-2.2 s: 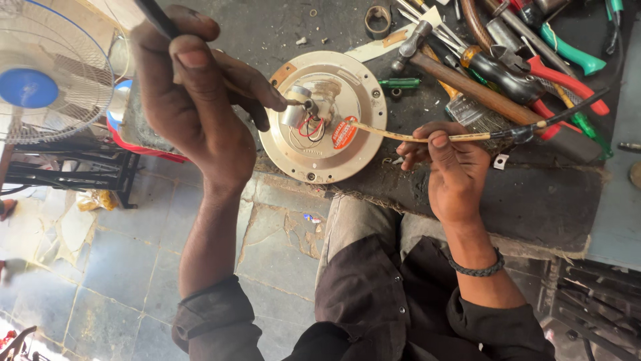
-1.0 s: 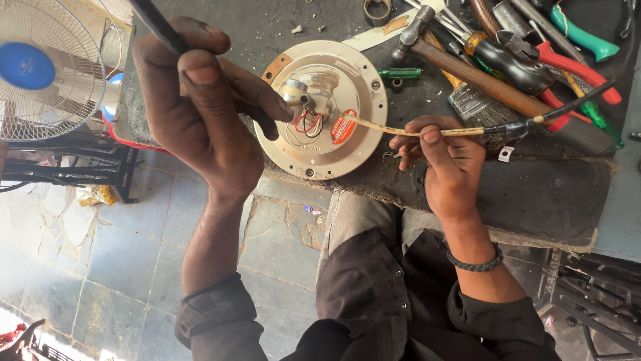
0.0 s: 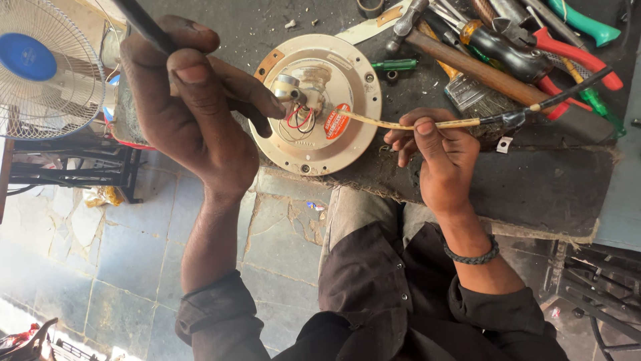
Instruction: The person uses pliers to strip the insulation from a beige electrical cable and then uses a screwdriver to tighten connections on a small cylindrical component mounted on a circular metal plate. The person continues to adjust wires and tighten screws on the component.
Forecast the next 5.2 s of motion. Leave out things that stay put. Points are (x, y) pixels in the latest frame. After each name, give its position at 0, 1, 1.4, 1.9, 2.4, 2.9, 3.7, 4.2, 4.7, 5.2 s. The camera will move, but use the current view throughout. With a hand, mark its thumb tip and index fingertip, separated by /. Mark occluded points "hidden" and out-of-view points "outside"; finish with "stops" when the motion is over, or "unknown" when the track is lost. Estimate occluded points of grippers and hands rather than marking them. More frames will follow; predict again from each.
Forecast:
black test lead with beige tip: (160, 38) (172, 54) (175, 56) (178, 53) (172, 61) (172, 63) (175, 69) (161, 71) (159, 66) (166, 74)
beige-sleeved cable with taped joint: (459, 123) (459, 122) (458, 123) (457, 130) (457, 129) (461, 125) (455, 125) (457, 125) (457, 124) (480, 123)
left hand: (180, 75)/(201, 51) (185, 85)/(205, 58) (191, 83)/(208, 60) (199, 87)/(212, 59) (191, 96)/(204, 53) (195, 90)/(206, 47) (196, 107)/(208, 66) (224, 134)/(226, 83) (231, 131)/(234, 93) (248, 120)/(194, 43)
right hand: (423, 123)/(405, 122) (427, 122)/(412, 119) (427, 123)/(412, 120) (425, 129)/(408, 129) (423, 130)/(408, 125) (432, 122)/(413, 125) (420, 125)/(406, 128) (425, 125)/(408, 127) (423, 125)/(409, 126) (453, 115)/(443, 115)

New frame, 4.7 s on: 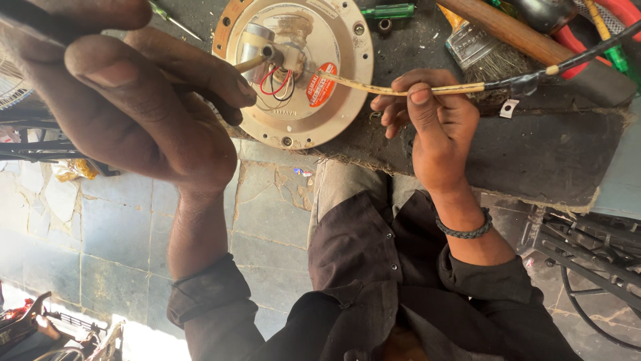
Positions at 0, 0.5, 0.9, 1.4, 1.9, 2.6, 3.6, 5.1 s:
black test lead with beige tip: (45, 24) (48, 35) (48, 36) (46, 33) (171, 65) (298, 97) hidden hidden
beige-sleeved cable with taped joint: (459, 89) (486, 86) (483, 91) (482, 91) (478, 91) (483, 166) hidden hidden
left hand: (179, 110)/(164, 60) (190, 98)/outside (192, 90)/outside (179, 98)/(160, 31) unknown
right hand: (419, 91)/(401, 92) (455, 78)/(441, 78) (443, 80)/(433, 72) (440, 80)/(431, 75) (443, 80)/(432, 75) (436, 181)/(435, 153) (569, 157)/(571, 129) (428, 75)/(430, 63)

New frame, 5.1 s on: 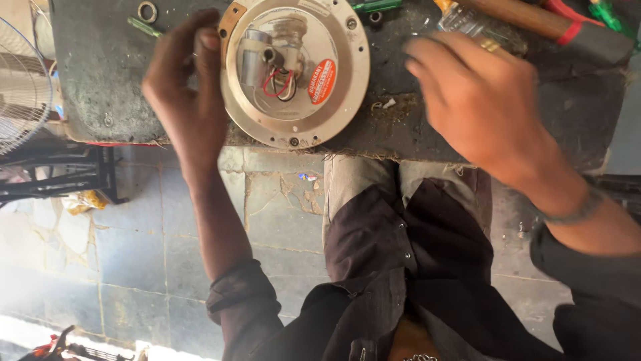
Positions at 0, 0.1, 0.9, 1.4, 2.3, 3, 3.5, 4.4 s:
green tester screwdriver: (375, 5) (375, 5) (422, 78) (359, 84) (348, 78) (340, 82) (341, 88) (356, 80)
left hand: (209, 28)/(211, 10) (253, 51)/(247, 29) (282, 53)/(262, 27) (272, 53)/(250, 32) (270, 47)/(251, 27) (282, 48)/(257, 21) (283, 51)/(258, 25) (274, 95)/(267, 86)
right hand: (418, 66)/(418, 55) (405, 46)/(391, 17) (445, 76)/(437, 72) (398, 97)/(387, 86) (374, 83)/(369, 73) (352, 90)/(357, 75) (355, 89)/(353, 81) (364, 88)/(363, 71)

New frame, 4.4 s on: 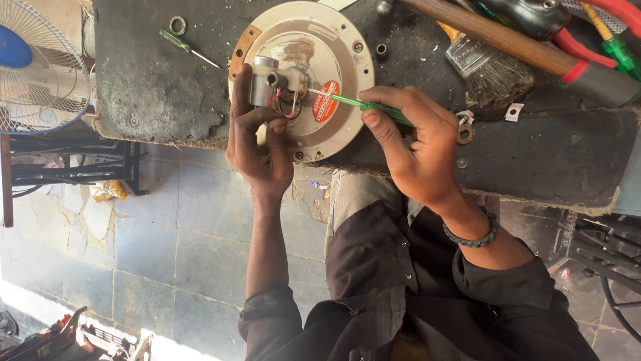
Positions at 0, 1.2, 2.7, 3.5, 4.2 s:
thin red wire: (284, 114) (288, 115) (300, 129) stops
left hand: (281, 112)/(274, 105) (291, 108)/(281, 107) (303, 109)/(294, 101) (302, 108)/(293, 100) (301, 113)/(288, 109)
right hand: (366, 113)/(366, 96) (361, 97)/(361, 97) (368, 96)/(366, 100) (359, 101)/(363, 101) (355, 113)/(368, 91)

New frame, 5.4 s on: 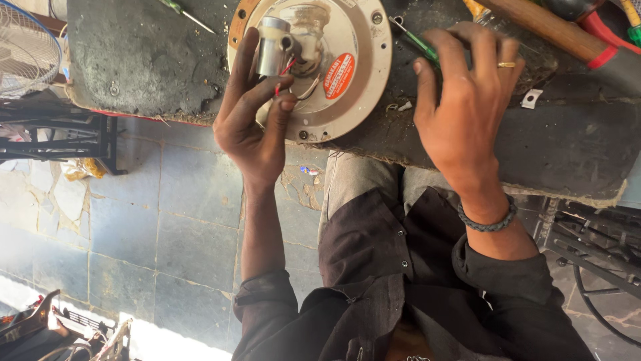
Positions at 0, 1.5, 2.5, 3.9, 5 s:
green tester screwdriver: (416, 42) (427, 57) (427, 57) (427, 57) (439, 60)
thin red wire: (284, 96) (298, 96) (294, 92) (316, 93) (303, 72)
left hand: (291, 92)/(288, 77) (314, 103)/(305, 94) (305, 98)/(303, 97) (309, 96)/(305, 86) (297, 83)/(291, 85)
right hand: (423, 66)/(428, 43) (347, 95)/(356, 116) (334, 98)/(332, 90) (353, 95)/(358, 83) (451, 78)/(452, 48)

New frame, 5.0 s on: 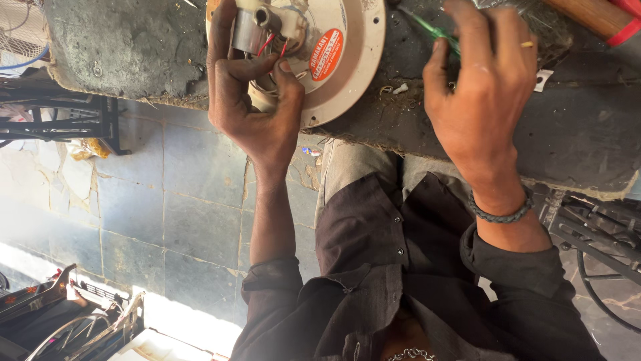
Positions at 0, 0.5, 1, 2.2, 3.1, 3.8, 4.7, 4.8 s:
green tester screwdriver: (437, 33) (472, 28) (404, 46) (376, 46) (350, 44) (359, 67) (347, 56) (360, 65)
thin red wire: (283, 49) (282, 42) (283, 38) (286, 36) (284, 34) (287, 45) (291, 40) (288, 39)
left hand: (278, 62)/(270, 65) (278, 58)/(272, 55) (279, 56)/(269, 55) (284, 53)/(274, 53) (285, 51)/(275, 47) stops
right hand: (450, 55)/(451, 19) (466, 39)/(480, 26) (416, 56)/(455, 45) (394, 64)/(398, 44) (366, 63)/(373, 40) (341, 67)/(364, 57) stops

